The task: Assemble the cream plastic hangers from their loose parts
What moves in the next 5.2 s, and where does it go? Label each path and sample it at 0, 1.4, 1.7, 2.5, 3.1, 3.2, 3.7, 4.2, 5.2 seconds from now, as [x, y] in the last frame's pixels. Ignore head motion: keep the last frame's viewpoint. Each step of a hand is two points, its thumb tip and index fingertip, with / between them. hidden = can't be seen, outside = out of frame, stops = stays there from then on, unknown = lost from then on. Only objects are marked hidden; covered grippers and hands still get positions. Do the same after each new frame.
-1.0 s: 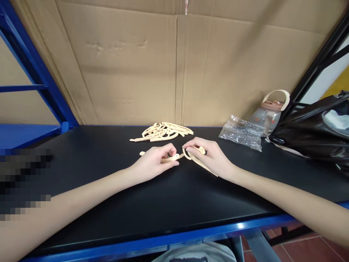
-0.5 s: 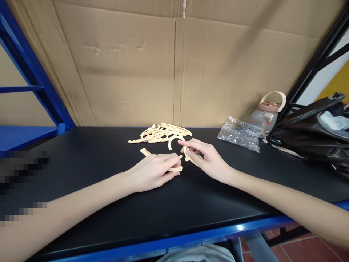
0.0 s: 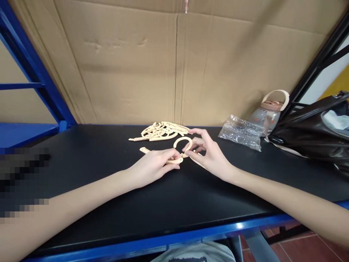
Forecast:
cream plastic hanger hook: [185, 139] [180, 152] [180, 152] [180, 153] [172, 172] [173, 166] [184, 140] [184, 141] [182, 146]
left hand: [179, 166]/[175, 164] [177, 161]/[176, 159] [176, 162]/[175, 160] [175, 161]/[173, 160] [173, 152]/[169, 152] [174, 154]/[171, 154] [178, 161]/[172, 160] stops
right hand: [187, 152]/[187, 141] [186, 160]/[179, 160] [185, 160]/[179, 161] [185, 159]/[180, 161] [180, 168]/[176, 168] [182, 163]/[179, 164] [187, 150]/[184, 149] [187, 151]/[186, 152] [185, 155]/[185, 157]

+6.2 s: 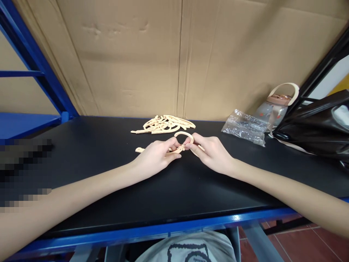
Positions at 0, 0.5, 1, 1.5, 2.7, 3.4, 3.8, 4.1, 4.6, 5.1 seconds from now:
cream plastic hanger arm: [162, 154] [163, 156] [164, 155] [162, 154] [157, 159] [155, 167] [154, 167] [154, 168] [153, 171] [154, 171]
cream plastic hanger hook: [187, 134] [189, 130] [186, 132] [184, 143] [179, 137] [177, 133] [179, 133] [178, 133] [182, 138] [185, 141]
left hand: [181, 154]/[178, 154] [180, 157]/[178, 157] [180, 155]/[180, 151] [176, 156]/[174, 155] [178, 151]/[178, 154] [180, 156]/[182, 150] [181, 157]/[184, 154] [183, 152]/[183, 158] [182, 160]/[180, 168] [182, 162]/[179, 170]
right hand: [189, 144]/[187, 148] [187, 140]/[185, 141] [189, 140]/[193, 120] [188, 145]/[184, 130] [196, 158]/[190, 145] [199, 162]/[195, 160] [192, 157]/[198, 157] [189, 158]/[194, 156] [188, 166]/[193, 162] [187, 169]/[190, 164]

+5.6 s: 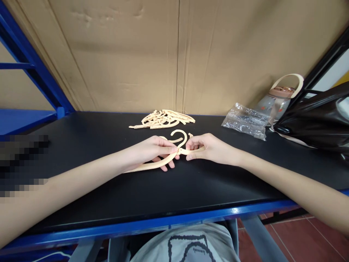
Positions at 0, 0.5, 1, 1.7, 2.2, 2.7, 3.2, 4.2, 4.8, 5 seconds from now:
cream plastic hanger arm: [152, 165] [152, 164] [152, 163] [152, 163] [151, 163] [152, 162] [153, 161] [157, 161] [162, 155] [163, 156]
cream plastic hanger hook: [183, 132] [184, 133] [184, 131] [182, 132] [181, 132] [180, 130] [180, 129] [182, 126] [185, 125] [186, 125]
left hand: [181, 151]/[180, 160] [182, 150]/[185, 156] [181, 149]/[185, 156] [181, 153]/[184, 159] [180, 153]/[179, 159] [180, 143]/[181, 152] [180, 147]/[181, 149] [181, 145]/[183, 144] [183, 146]/[184, 145] [183, 148]/[184, 146]
right hand: [186, 159]/[190, 155] [186, 160]/[191, 156] [186, 162]/[190, 158] [185, 164]/[188, 159] [181, 164]/[185, 160] [183, 156]/[184, 152] [184, 155]/[183, 153] [182, 151]/[184, 150] [189, 144]/[184, 133] [190, 144]/[185, 132]

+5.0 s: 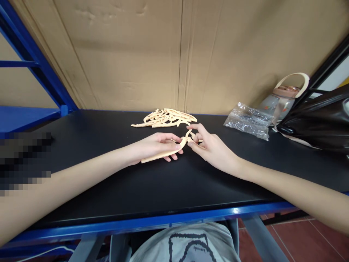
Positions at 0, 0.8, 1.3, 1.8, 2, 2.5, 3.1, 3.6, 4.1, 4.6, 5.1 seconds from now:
cream plastic hanger arm: [164, 154] [171, 155] [171, 155] [175, 154] [175, 154] [177, 153] [177, 154] [182, 144] [181, 144] [180, 147] [180, 148]
cream plastic hanger hook: [188, 124] [187, 136] [190, 133] [191, 131] [192, 131] [193, 131] [195, 130] [200, 127] [202, 128] [201, 126] [199, 127]
cream plastic hanger arm: [202, 143] [198, 153] hidden hidden hidden hidden [222, 147] [226, 145] [227, 147] [224, 147] [223, 146]
small curved cream hanger end piece: [174, 140] [174, 140] [174, 140] [174, 140] [163, 140] [156, 139] [162, 137] [156, 142] [156, 143] [155, 148] [155, 150]
left hand: [185, 146]/[186, 145] [179, 144]/[182, 146] [171, 143]/[175, 141] [164, 133]/[167, 132] [159, 133]/[166, 139] [161, 141]/[152, 140] [163, 139]/[159, 139] [161, 136]/[158, 143] [167, 137]/[161, 146] [169, 143]/[157, 151] [170, 144]/[160, 152]
right hand: [191, 143]/[187, 131] [190, 153]/[191, 153] [190, 149]/[191, 151] [196, 146]/[196, 146] [197, 145]/[197, 146] [198, 144]/[193, 140] [179, 154]/[180, 154] [182, 145]/[183, 147] [181, 147]/[182, 148] [179, 151]/[183, 151] [179, 152]/[181, 152]

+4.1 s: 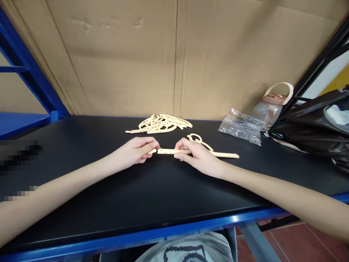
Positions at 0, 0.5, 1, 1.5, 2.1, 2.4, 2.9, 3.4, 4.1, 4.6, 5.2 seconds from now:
cream plastic hanger arm: [177, 151] [175, 154] [175, 156] [174, 159] [175, 159] [175, 159] [174, 160] [175, 158] stops
cream plastic hanger arm: [221, 154] [219, 154] [217, 153] [214, 152] [216, 151] [219, 155] stops
small curved cream hanger end piece: [151, 151] [150, 156] [149, 158] [149, 163] [139, 157] [136, 155] [138, 154] [141, 156] [141, 156] [141, 155] [140, 152]
left hand: [162, 144]/[156, 153] [164, 150]/[151, 159] [165, 152]/[155, 160] [161, 150]/[161, 160] [156, 149]/[159, 152] [155, 145]/[157, 150] [153, 148]/[153, 153] [158, 157]/[160, 160] [158, 159]/[164, 157] [158, 158]/[164, 157] [159, 152]/[157, 160]
right hand: [176, 154]/[178, 155] [175, 159]/[178, 158] [174, 160]/[177, 159] [174, 165]/[176, 163] [174, 164]/[177, 162] [173, 163]/[177, 162] [173, 164]/[177, 163] [173, 162]/[178, 160] stops

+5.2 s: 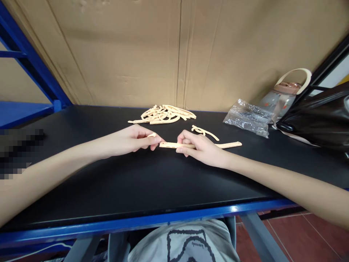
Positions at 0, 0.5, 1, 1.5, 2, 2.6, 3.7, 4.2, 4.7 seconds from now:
cream plastic hanger arm: [179, 146] [178, 149] [178, 149] [178, 150] [178, 152] [178, 152] [178, 150] [179, 151] [179, 153]
cream plastic hanger hook: [201, 130] [206, 116] [203, 119] [198, 122] [198, 121] [198, 122] [199, 122] [205, 122] [202, 123]
cream plastic hanger arm: [225, 146] [220, 141] [219, 139] [213, 136] [214, 137] [213, 137] [215, 138] [220, 141] [225, 146]
small curved cream hanger end piece: [142, 141] [137, 155] [133, 157] [131, 158] [132, 160] [132, 159] [135, 159] stops
left hand: [161, 142]/[159, 150] [162, 148]/[160, 154] [162, 148]/[167, 151] [161, 149]/[165, 149] [162, 152]/[157, 159] [163, 151]/[160, 152] [167, 145]/[168, 153] [164, 154]/[158, 164] [161, 157]/[157, 165]
right hand: [177, 150]/[181, 149] [178, 152]/[181, 151] [178, 154]/[182, 152] [178, 157]/[182, 153] [177, 158]/[181, 155] [177, 158]/[182, 155] [176, 156]/[181, 152] [177, 157]/[178, 154] [177, 158]/[178, 157]

